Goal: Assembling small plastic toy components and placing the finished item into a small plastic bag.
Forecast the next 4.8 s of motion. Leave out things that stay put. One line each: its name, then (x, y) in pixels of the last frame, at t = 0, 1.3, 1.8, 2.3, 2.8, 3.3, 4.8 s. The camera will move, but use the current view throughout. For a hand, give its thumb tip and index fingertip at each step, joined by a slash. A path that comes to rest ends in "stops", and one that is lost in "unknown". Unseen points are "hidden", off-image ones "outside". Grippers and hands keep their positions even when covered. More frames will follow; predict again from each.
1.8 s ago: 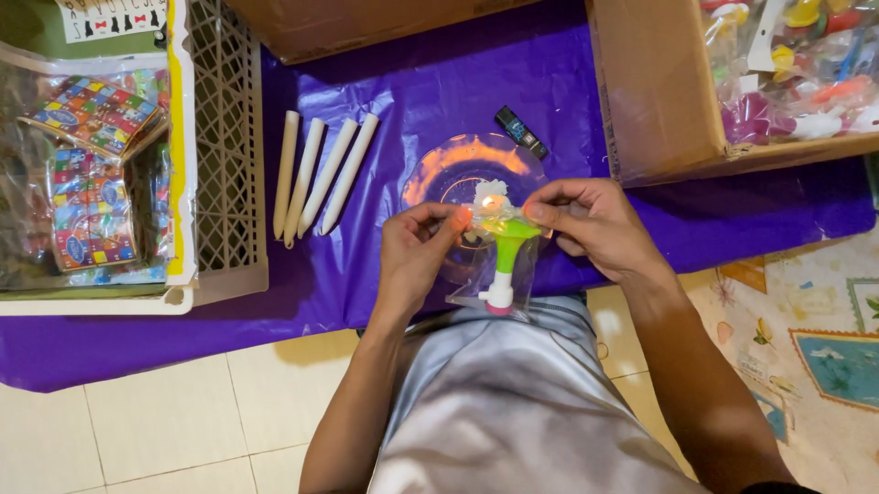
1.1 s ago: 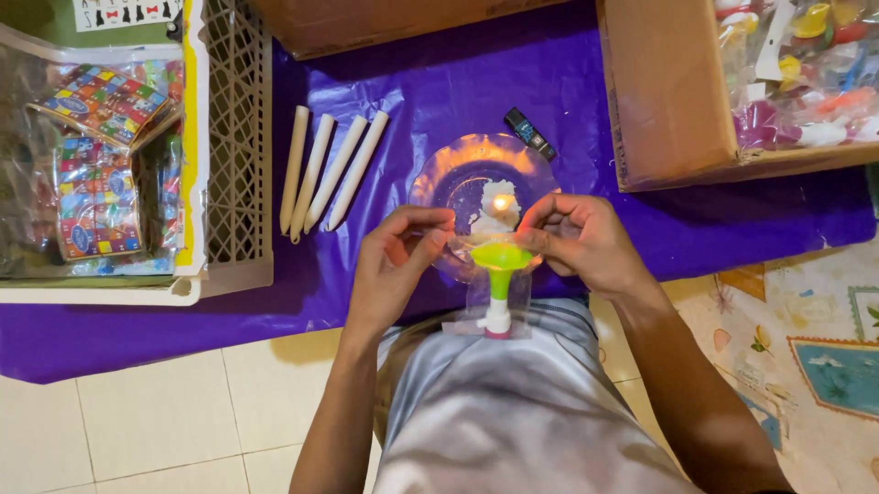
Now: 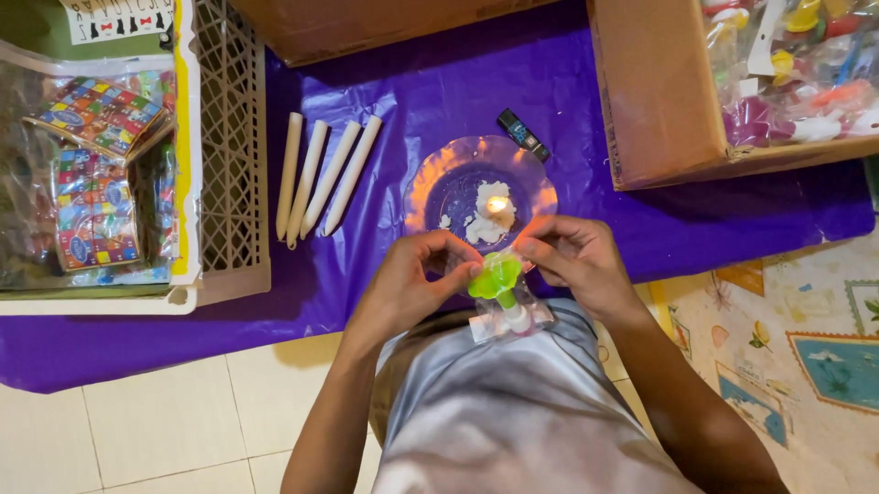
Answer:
green toy trumpet in a clear plastic bag: (505, 294) (514, 284) (508, 270) (492, 278) (510, 262) (495, 269) (504, 299)
left hand: (480, 270)/(482, 261) (491, 251)/(496, 248) (485, 231)/(485, 234) (469, 244)/(471, 246) (489, 226)/(491, 227) (472, 233)/(476, 233) (488, 273)/(492, 272)
right hand: (520, 243)/(518, 246) (525, 231)/(523, 232) (522, 215)/(518, 213) (503, 223)/(504, 227) (529, 206)/(529, 209) (512, 208)/(512, 211) (523, 254)/(517, 243)

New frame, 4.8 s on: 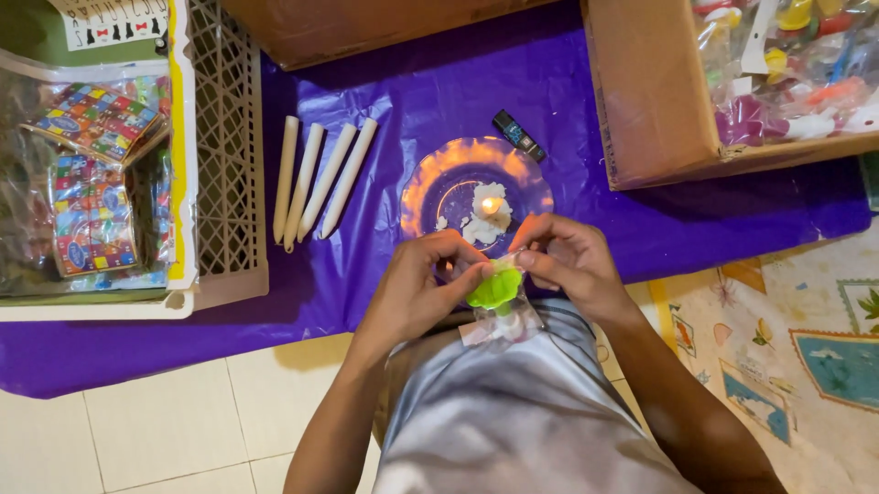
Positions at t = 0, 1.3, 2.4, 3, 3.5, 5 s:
green toy trumpet in a clear plastic bag: (500, 301) (504, 275) (508, 269) (494, 269) (496, 295) (515, 284)
left hand: (484, 274)/(488, 273) (459, 245)/(462, 239) (451, 235)/(452, 242) (432, 231)/(435, 235) (456, 263)/(453, 265) (477, 240)/(481, 244)
right hand: (519, 255)/(512, 244) (541, 229)/(536, 228) (525, 211)/(527, 208) (516, 208)/(518, 209) (535, 247)/(532, 227) (532, 238)/(529, 237)

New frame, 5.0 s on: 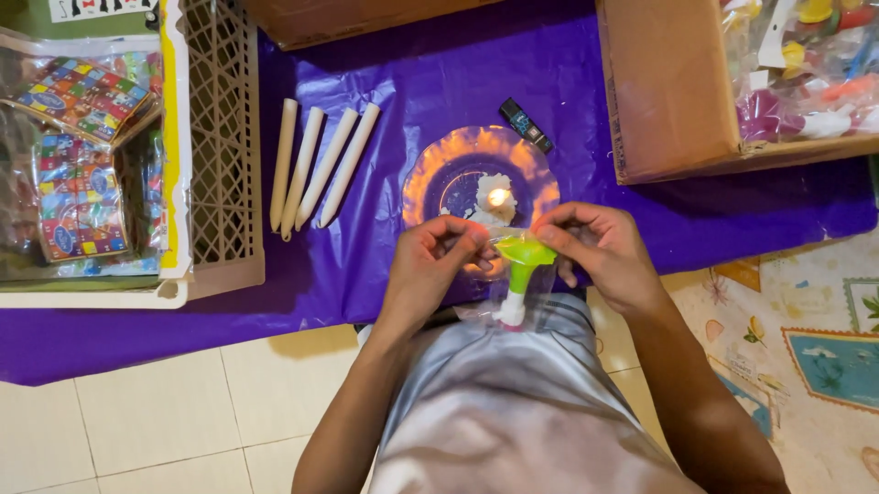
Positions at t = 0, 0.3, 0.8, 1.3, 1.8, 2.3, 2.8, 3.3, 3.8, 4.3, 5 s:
green toy trumpet in a clear plastic bag: (519, 277) (517, 265) (520, 258) (510, 265) (499, 278) (513, 285) (519, 267) (509, 261) (501, 269) (511, 260) (497, 296)
left hand: (482, 231)/(485, 235) (489, 217)/(491, 221) (493, 205)/(493, 209) (473, 219)/(474, 220) (480, 237)/(480, 239) (501, 255)/(495, 252) (495, 234)/(492, 237) (479, 222)/(479, 228) (468, 233)/(471, 236) (479, 223)/(480, 228) (487, 246)/(488, 242)
right hand: (539, 231)/(535, 229) (543, 220)/(541, 217) (546, 214)/(545, 210) (537, 225)/(535, 224) (524, 239)/(520, 223) (530, 243)/(525, 234) (525, 210)/(526, 210) (515, 202)/(515, 202) (503, 208)/(508, 212) (520, 203)/(522, 202) (497, 250)/(500, 249)

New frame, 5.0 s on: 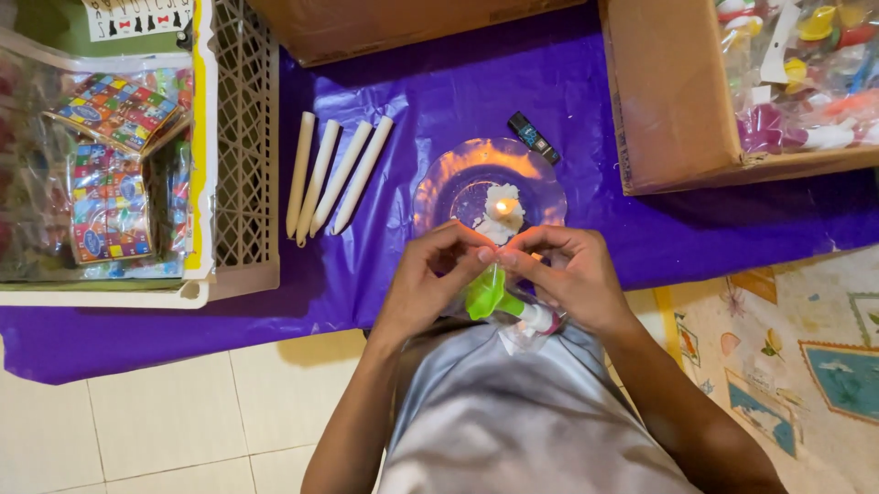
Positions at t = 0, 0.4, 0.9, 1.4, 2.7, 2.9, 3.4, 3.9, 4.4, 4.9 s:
green toy trumpet in a clear plastic bag: (505, 302) (507, 307) (515, 293) (515, 300) (528, 283) (523, 279) (514, 274) (506, 275) (514, 311) (522, 316)
left hand: (496, 254)/(497, 249) (503, 263)/(502, 263) (492, 291)/(495, 280) (486, 288)/(487, 278) (503, 222)/(502, 225) (496, 218)/(496, 221) (483, 215)/(484, 213) (472, 214)/(474, 213) (497, 284)/(497, 257) (474, 281)/(487, 234)
right hand: (505, 257)/(509, 257) (510, 269)/(513, 266) (549, 272)/(543, 245) (541, 271)/(542, 274) (562, 239)/(559, 242) (560, 239)/(556, 241) (553, 232)/(549, 233) (540, 228)/(536, 228) (542, 271)/(538, 271) (551, 278)/(547, 273)

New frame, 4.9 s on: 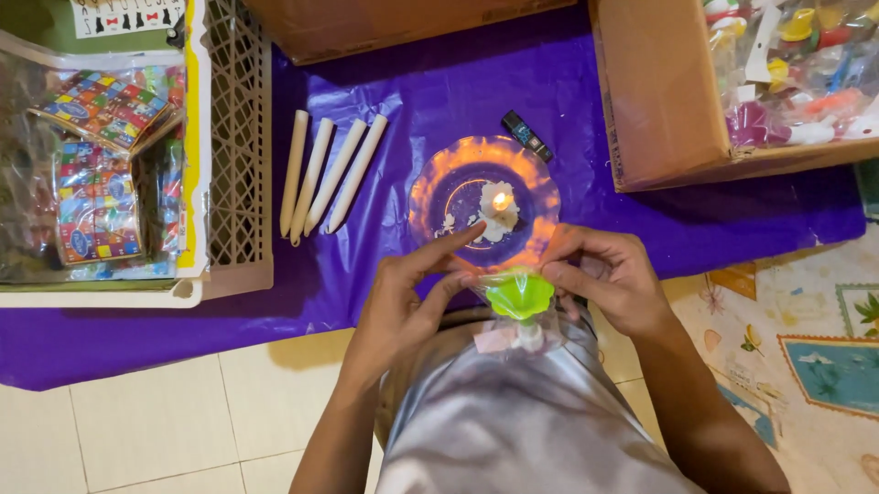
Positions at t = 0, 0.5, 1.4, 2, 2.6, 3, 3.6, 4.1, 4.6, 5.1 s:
green toy trumpet in a clear plastic bag: (519, 310) (521, 305) (520, 286) (504, 274) (492, 265) (479, 267) (479, 281) (488, 289) (502, 309) (511, 310)
left hand: (472, 275)/(484, 229) (506, 292)/(508, 282) (489, 253)/(486, 255) (473, 219)/(472, 226) (462, 205)/(460, 210) (448, 208)/(449, 213) (476, 263)/(480, 248) (487, 281)/(491, 271) (494, 273)/(495, 266) (497, 276)/(498, 274)
right hand: (546, 272)/(542, 268) (535, 274)/(533, 270) (535, 240)/(532, 242) (535, 218)/(538, 219) (528, 213)/(531, 214) (515, 215)/(520, 213) (503, 251)/(506, 248) (511, 269)/(508, 265) (529, 267)/(525, 257) (557, 221)/(551, 249)

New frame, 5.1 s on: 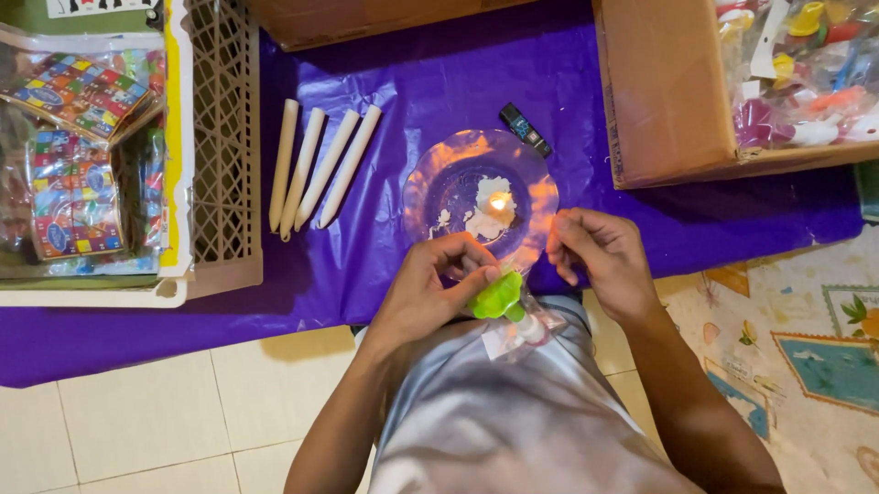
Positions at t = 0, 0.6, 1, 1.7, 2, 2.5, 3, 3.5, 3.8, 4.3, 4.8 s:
green toy trumpet in a clear plastic bag: (510, 310) (507, 304) (508, 306) (509, 305) (514, 296) (539, 259) (512, 260) (504, 268) (501, 268) (493, 278) (491, 265)
left hand: (496, 276)/(497, 273) (495, 267)/(495, 267) (498, 269)/(497, 269) (501, 270)/(500, 270) (500, 263)/(499, 265) (508, 245)/(504, 246) (469, 230)/(466, 241) (466, 226)/(466, 233) (463, 221)/(465, 224) (465, 226)/(464, 229) (462, 208)/(464, 214)
right hand: (558, 219)/(551, 247) (534, 242)/(527, 238) (534, 237)/(528, 242) (530, 248)/(518, 236) (526, 244)/(523, 248) (546, 204)/(545, 205) (531, 205)/(529, 205) (530, 215)/(532, 213) (531, 207)/(534, 207) (530, 227)/(531, 229) (531, 213)/(534, 213)

